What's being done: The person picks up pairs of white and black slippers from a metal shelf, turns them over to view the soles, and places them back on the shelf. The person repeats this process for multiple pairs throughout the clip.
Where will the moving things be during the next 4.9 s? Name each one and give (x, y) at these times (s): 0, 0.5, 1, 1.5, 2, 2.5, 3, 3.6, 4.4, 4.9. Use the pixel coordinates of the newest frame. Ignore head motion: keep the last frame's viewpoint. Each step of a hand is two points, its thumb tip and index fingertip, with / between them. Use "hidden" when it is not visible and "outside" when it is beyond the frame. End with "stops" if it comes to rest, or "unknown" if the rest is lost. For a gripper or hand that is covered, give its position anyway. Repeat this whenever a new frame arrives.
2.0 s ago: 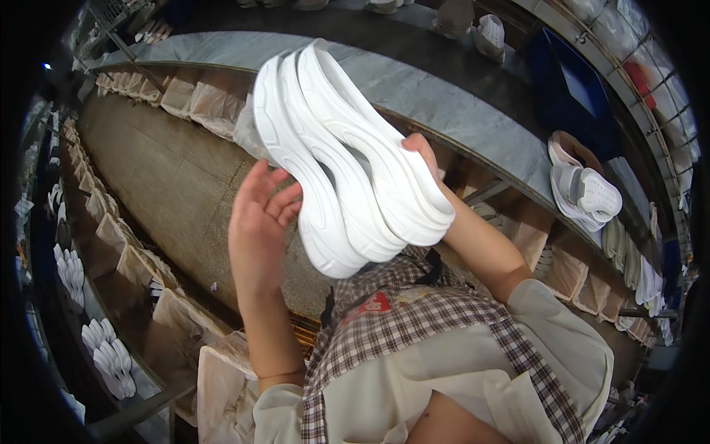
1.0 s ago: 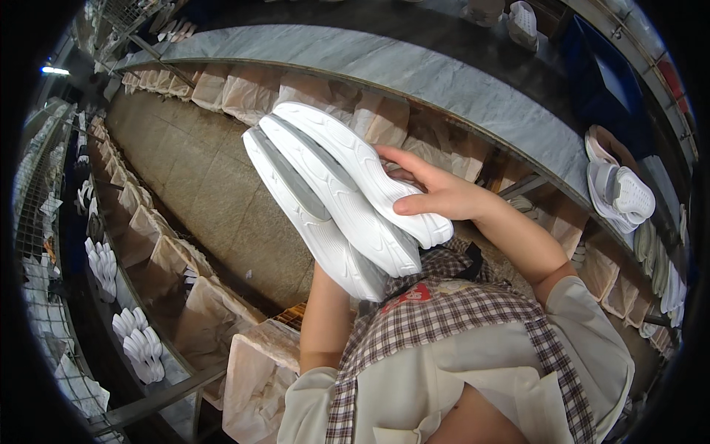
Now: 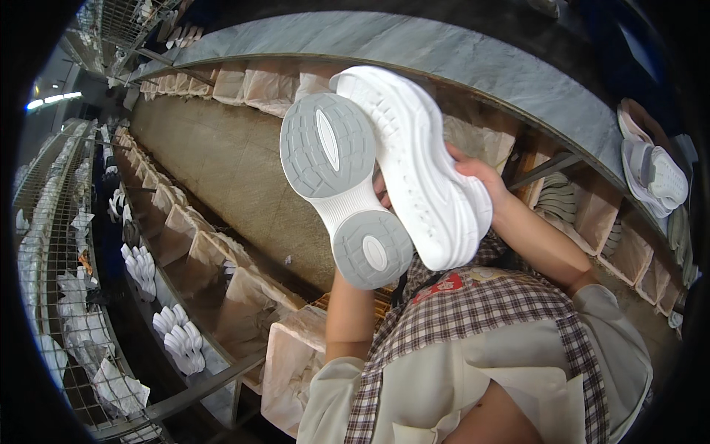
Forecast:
white sole with grey tread: (422, 166) (394, 164) (462, 111) (510, 65) (501, 58) (486, 37) (487, 47) (423, 151) (528, 67) (523, 61)
white sole with grey tread: (346, 194) (365, 179) (328, 207) (341, 204) (360, 178) (391, 165) (414, 152) (406, 174) (407, 147) (423, 134)
left hand: (320, 180)/(365, 146) (310, 165)/(356, 132) (307, 189)/(341, 153) (315, 179)/(353, 150) (320, 174)/(368, 144) (337, 164)/(368, 139) (341, 160)/(391, 132) (408, 143)/(442, 132) (368, 126)/(404, 99) (374, 130)/(420, 109)
right hand: (454, 167)/(423, 140) (425, 198)/(409, 135) (519, 107)/(468, 97) (532, 65)/(510, 55) (512, 68)/(509, 47) (501, 114)/(531, 52) (502, 125)/(533, 58) (483, 144)/(459, 134) (569, 83)/(537, 65) (540, 88)/(557, 74)

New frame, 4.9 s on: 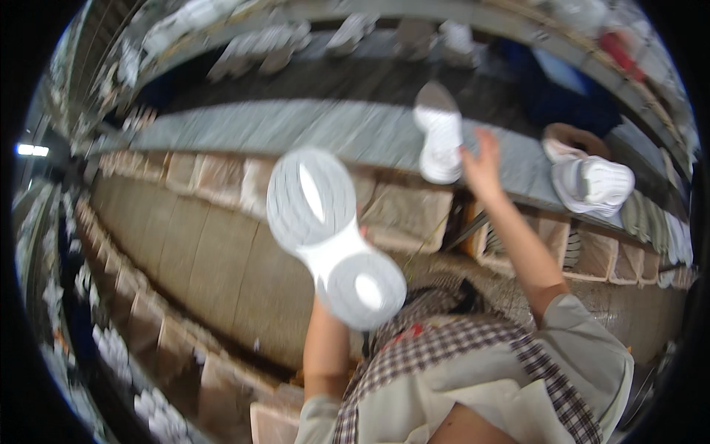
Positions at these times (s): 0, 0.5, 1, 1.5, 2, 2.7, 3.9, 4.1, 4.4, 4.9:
white sole with grey tread: (439, 133) (439, 133) (439, 133) (439, 133) (439, 133) (439, 133) (439, 133) (439, 133) (439, 130) (454, 162)
white sole with grey tread: (335, 241) (417, 246) (507, 148) (538, 169) (532, 141) (461, 61) (456, 51) stops
white sole with grey tread: hidden (374, 235) (317, 131) stops
white sole with grey tread: (457, 49) (457, 49) (457, 49) hidden hidden (325, 239) (362, 279) (338, 291) (318, 299) (310, 303)
white sole with grey tread: (456, 38) (456, 38) hidden hidden hidden (298, 244) (340, 291) (320, 310) (301, 320) (290, 319)
left hand: (305, 230)/(342, 206) (373, 205)/(395, 201) (314, 124)/(304, 115) (458, 85)/(452, 77) (436, 66)/(437, 62) (313, 309)/(296, 298) (333, 255)/(357, 250) (324, 267)/(345, 251) (296, 276)/(321, 252) (290, 284)/(313, 258)
right hand: (460, 148)/(475, 129) (439, 173)/(434, 174) (553, 195)/(544, 184) (561, 228)/(559, 209) (542, 168)/(543, 160) (457, 64)/(456, 67) (376, 285)/(362, 262) (385, 252)/(375, 229) (449, 142)/(465, 140) (485, 187)/(449, 188)

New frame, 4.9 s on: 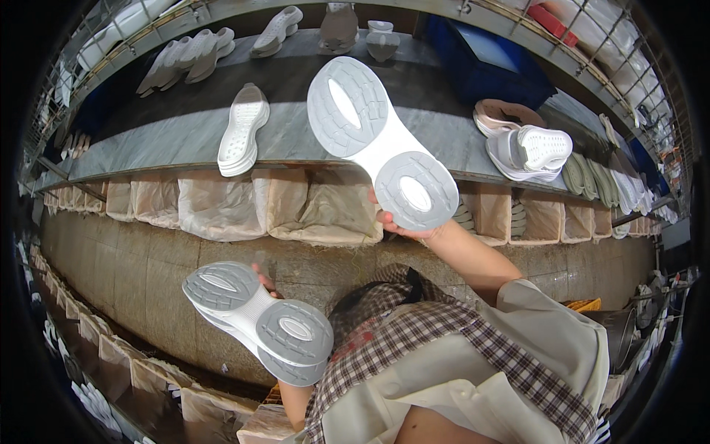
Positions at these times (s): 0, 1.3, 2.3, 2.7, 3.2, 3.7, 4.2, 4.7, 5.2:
white sole with grey tread: (383, 147) (396, 151) (434, 124) stops
white sole with grey tread: (261, 314) (261, 319) (243, 307) (247, 280) (292, 214) (286, 226) (280, 244) (259, 231) (279, 249)
white sole with grey tread: (244, 335) (242, 335) (251, 314) (255, 305) (233, 320) (231, 320) (279, 274) (308, 231) (320, 231)
left hand: (237, 298)/(255, 268) (226, 306)/(259, 265) (210, 279)/(228, 243) (239, 261)/(255, 233) (190, 295)/(196, 254) (190, 295)/(197, 251) (269, 257)/(235, 230) (277, 249)/(231, 229) (259, 249)/(244, 222)
right hand: (419, 167)/(381, 173) (427, 182)/(389, 199) (444, 125)/(449, 116) (315, 322)/(283, 251) (376, 206)/(323, 207) (369, 243)/(324, 225) (330, 311)/(306, 236) (320, 258)/(315, 212) (333, 220)/(301, 233)

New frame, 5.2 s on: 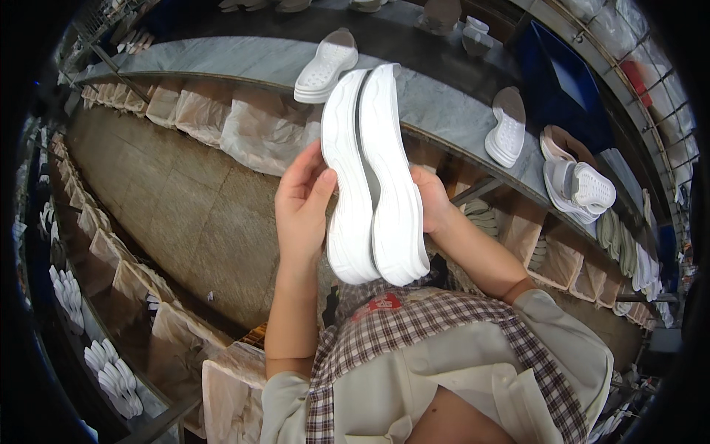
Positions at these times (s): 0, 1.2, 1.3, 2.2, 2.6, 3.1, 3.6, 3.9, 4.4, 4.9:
white sole with grey tread: (347, 178) (370, 140) (386, 110) (370, 91) stops
white sole with grey tread: (392, 175) (409, 123) (411, 94) (377, 70) stops
white sole with grey tread: outside outside outside outside outside outside (233, 131) (201, 188) (231, 203) (251, 201)
white sole with grey tread: outside outside outside outside outside outside (220, 162) (175, 221) (203, 234) (227, 228)
left hand: (332, 169)/(322, 139) (291, 203)/(301, 194) (294, 216)/(303, 208) (338, 267)/(343, 266) (358, 293)/(364, 292) (332, 267)/(336, 267) (231, 175)/(241, 162) (194, 200)/(211, 164) (224, 195)/(255, 171) (237, 196)/(256, 179)
right hand: (403, 172)/(367, 174) (416, 119)/(395, 123) (416, 88)/(399, 93) (383, 10)/(385, 16) outside/(370, 1) outside/(384, 1) (323, 202)/(291, 154) (315, 274)/(264, 206) (296, 285)/(272, 172) (294, 278)/(271, 173)

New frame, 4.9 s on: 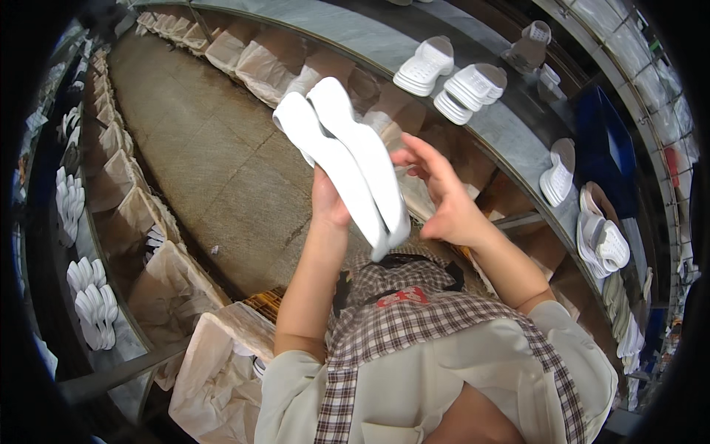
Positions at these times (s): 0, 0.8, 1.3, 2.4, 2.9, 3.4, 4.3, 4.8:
white sole with grey tread: (361, 155) (406, 133) (411, 136) (429, 161) (362, 183) (353, 196) (472, 143) (455, 146)
white sole with grey tread: (331, 172) (369, 170) (375, 177) (388, 169) hidden hidden (331, 185) (338, 182)
left hand: (331, 148)/(357, 139) (369, 176)/(362, 145) (372, 178)/(365, 149) (388, 185)/(355, 137) (356, 169)/(377, 171) (353, 177)/(377, 177) (314, 169)/(347, 164) (320, 168)/(358, 169)
right hand: (403, 239)/(405, 135) (400, 227)/(401, 168) (401, 230)/(404, 170) (454, 226)/(432, 189) (417, 266)/(401, 210) (407, 237)/(380, 188) (525, 193)/(482, 153) (511, 202)/(467, 161)

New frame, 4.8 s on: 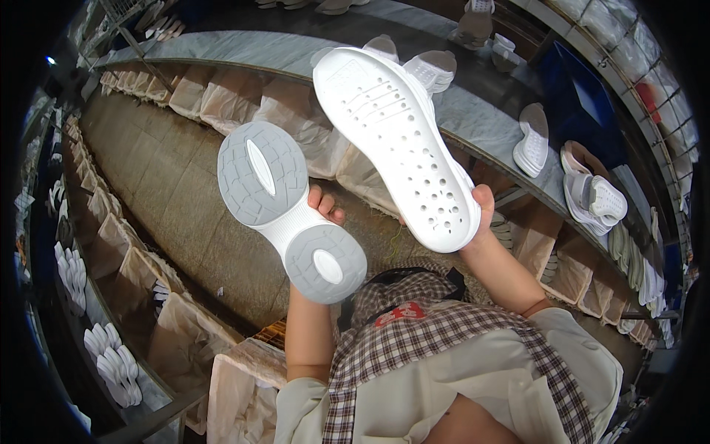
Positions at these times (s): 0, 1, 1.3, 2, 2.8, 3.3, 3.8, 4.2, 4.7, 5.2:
white sole with grey tread: (505, 53) (505, 53) (505, 53) (505, 53) (505, 53) (498, 67) (538, 84) (500, 133) (396, 93) hidden
white sole with grey tread: (397, 150) (414, 141) (409, 149) (466, 153) (466, 90) stops
white sole with grey tread: (288, 216) (318, 172) (322, 180) (455, 144) (451, 111) stops
left hand: (273, 205)/(308, 197) (320, 190)/(280, 173) (316, 186)/(314, 163) (425, 157)/(412, 141) (406, 201)/(405, 197) (392, 242)/(390, 241) (415, 186)/(402, 155) (443, 158)/(444, 115) (387, 164)/(379, 147) unknown
right hand: (474, 190)/(421, 160) (480, 184)/(435, 158) (456, 205)/(424, 159) (469, 172)/(467, 159) (493, 84)/(499, 89) (508, 58)/(516, 59) (565, 113)/(559, 105) (564, 164)/(545, 148) (549, 144)/(547, 139) (538, 158)/(537, 165)

